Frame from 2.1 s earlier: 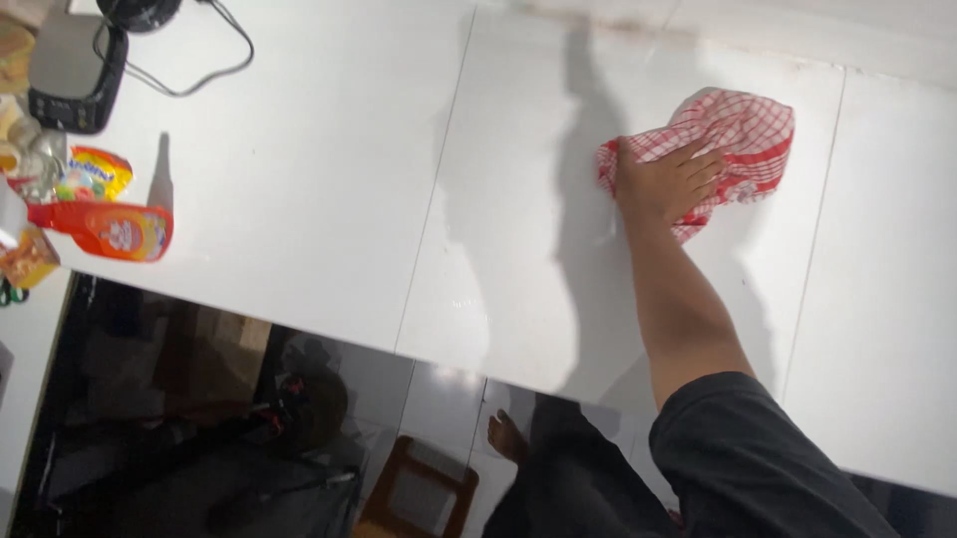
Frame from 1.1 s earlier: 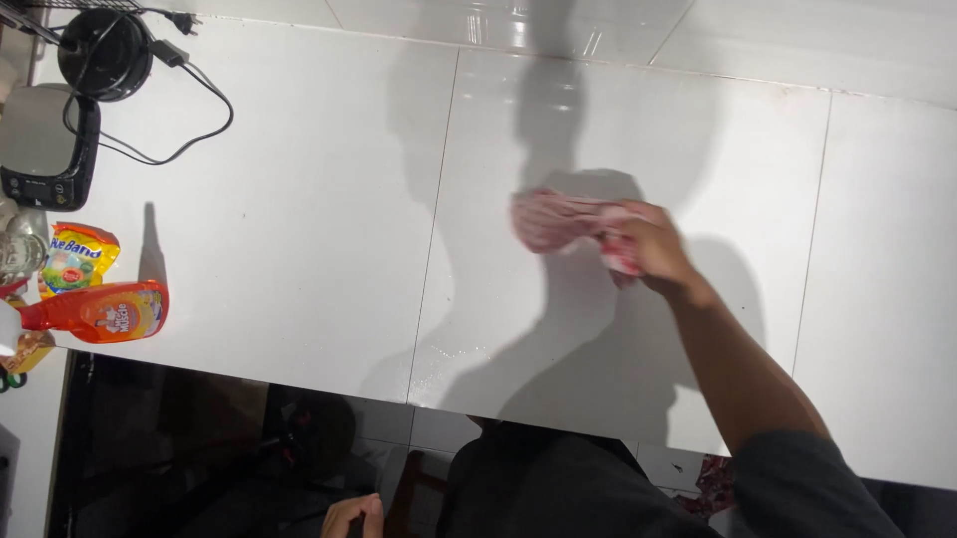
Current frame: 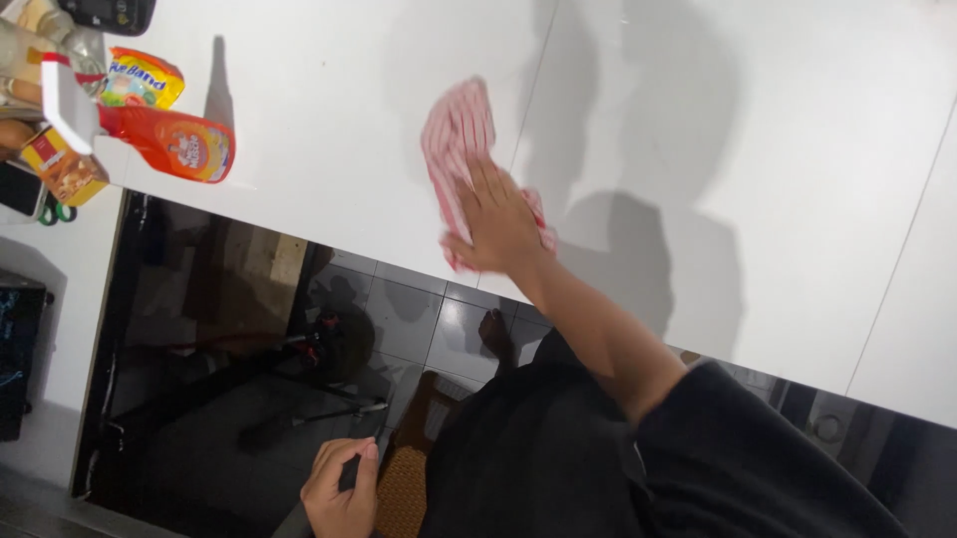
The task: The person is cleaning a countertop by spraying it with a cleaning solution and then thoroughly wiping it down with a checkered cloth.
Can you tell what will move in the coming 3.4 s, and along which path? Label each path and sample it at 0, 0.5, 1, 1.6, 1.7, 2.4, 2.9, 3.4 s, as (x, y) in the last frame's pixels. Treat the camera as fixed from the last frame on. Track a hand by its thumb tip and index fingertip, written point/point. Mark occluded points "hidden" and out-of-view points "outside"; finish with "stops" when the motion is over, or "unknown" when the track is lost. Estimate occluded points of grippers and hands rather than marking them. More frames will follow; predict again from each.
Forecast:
red and white checkered cloth: (471, 172) (608, 112) (746, 63) (371, 117) (428, 106) (215, 126) (438, 78) (613, 212)
orange spray bottle: (157, 138) (157, 138) (157, 138) (157, 138) (157, 138) (43, 165) (80, 180) (121, 122)
left hand: (372, 447)/(376, 444) (397, 382)/(403, 383) (370, 370)/(378, 373) (195, 165)/(97, 145) (175, 135)/(83, 115) (65, 152)/outside (102, 168)/(60, 129) (147, 113)/(73, 80)
right hand: (449, 230)/(468, 171) (563, 162)/(616, 116) (757, 60)/(783, 64) (362, 180)/(369, 118) (407, 154)/(431, 99) (209, 182)/(205, 153) (399, 114)/(427, 77) (591, 235)/(635, 224)

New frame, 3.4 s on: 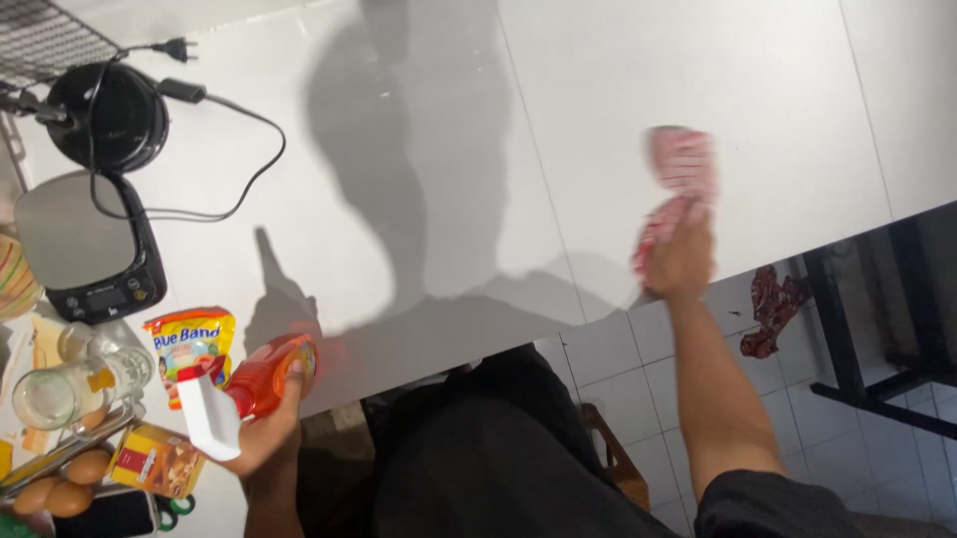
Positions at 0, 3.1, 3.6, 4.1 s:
red and white checkered cloth: (676, 197) outside outside outside
orange spray bottle: (257, 383) (296, 329) stops
right hand: (671, 225)/(701, 196) outside outside outside

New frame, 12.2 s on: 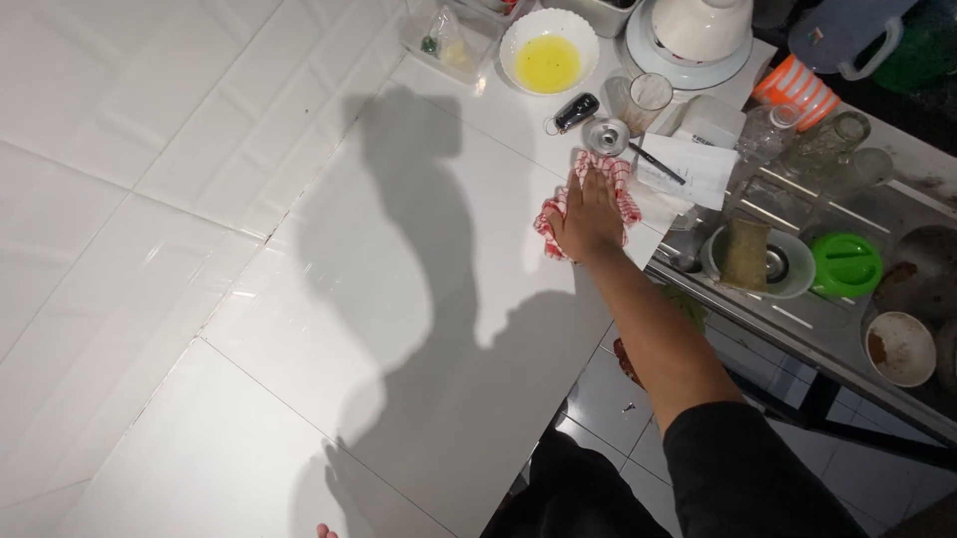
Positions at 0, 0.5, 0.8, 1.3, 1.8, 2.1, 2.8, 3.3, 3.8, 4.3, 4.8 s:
red and white checkered cloth: (588, 206) (616, 218) (603, 205) (633, 368) (770, 362) (746, 261) (692, 184) (619, 276) (432, 281) (481, 327) outside
white paper note: (688, 169) (688, 169) (688, 169) (709, 168) (691, 173) (680, 168) (641, 143) (635, 154) (635, 154) hidden hidden
black pen: (656, 163) (656, 163) (656, 163) (656, 163) (687, 146) (670, 145) (630, 128) (624, 128) (624, 128) hidden hidden
round silver metal lid: (606, 138) (584, 130) (584, 130) (584, 130) (584, 130) (584, 130) (584, 130) (584, 130) (584, 130) hidden hidden
right hand: (547, 211)/(574, 179) (581, 211)/(622, 182) (576, 215)/(578, 184) (623, 370)/(644, 356) (784, 340)/(803, 329) (755, 232)/(767, 223) (685, 151)/(693, 142) (597, 265)/(626, 231) (415, 312)/(399, 273) (455, 368)/(445, 306) outside

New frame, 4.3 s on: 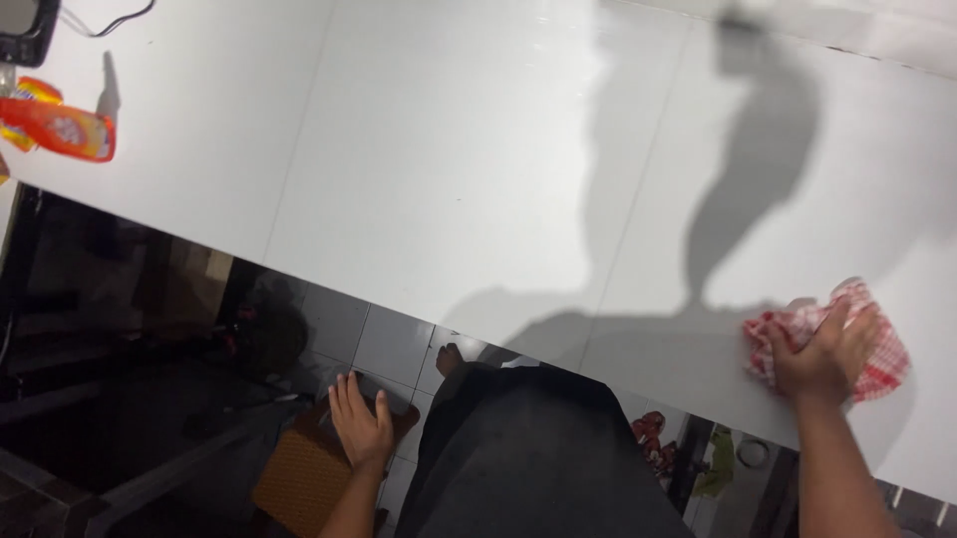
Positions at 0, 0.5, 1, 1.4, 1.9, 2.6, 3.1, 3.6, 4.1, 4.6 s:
red and white checkered cloth: (830, 344) (340, 308) (497, 238) (240, 183) (307, 193) (282, 16) (114, 33) (37, 242) (61, 154) (130, 215)
orange spray bottle: (60, 129) (60, 129) (60, 129) (60, 129) (60, 129) (60, 129) (46, 141) outside outside (83, 70)
left hand: (376, 397)/(347, 378) (213, 514)/(190, 512) (244, 504)/(229, 499) (170, 440)/(155, 438) (172, 401)/(164, 394) (61, 200)/(8, 195) (11, 132)/outside outside outside (77, 76)/(49, 73)
right hand: (758, 322)/(832, 294) (329, 335)/(316, 315) (491, 242)/(490, 223) (242, 203)/(221, 173) (310, 203)/(298, 193) (270, 24)/outside (121, 50)/(93, 2) (40, 238)/(27, 233) (55, 167)/(62, 153) (119, 212)/(137, 190)

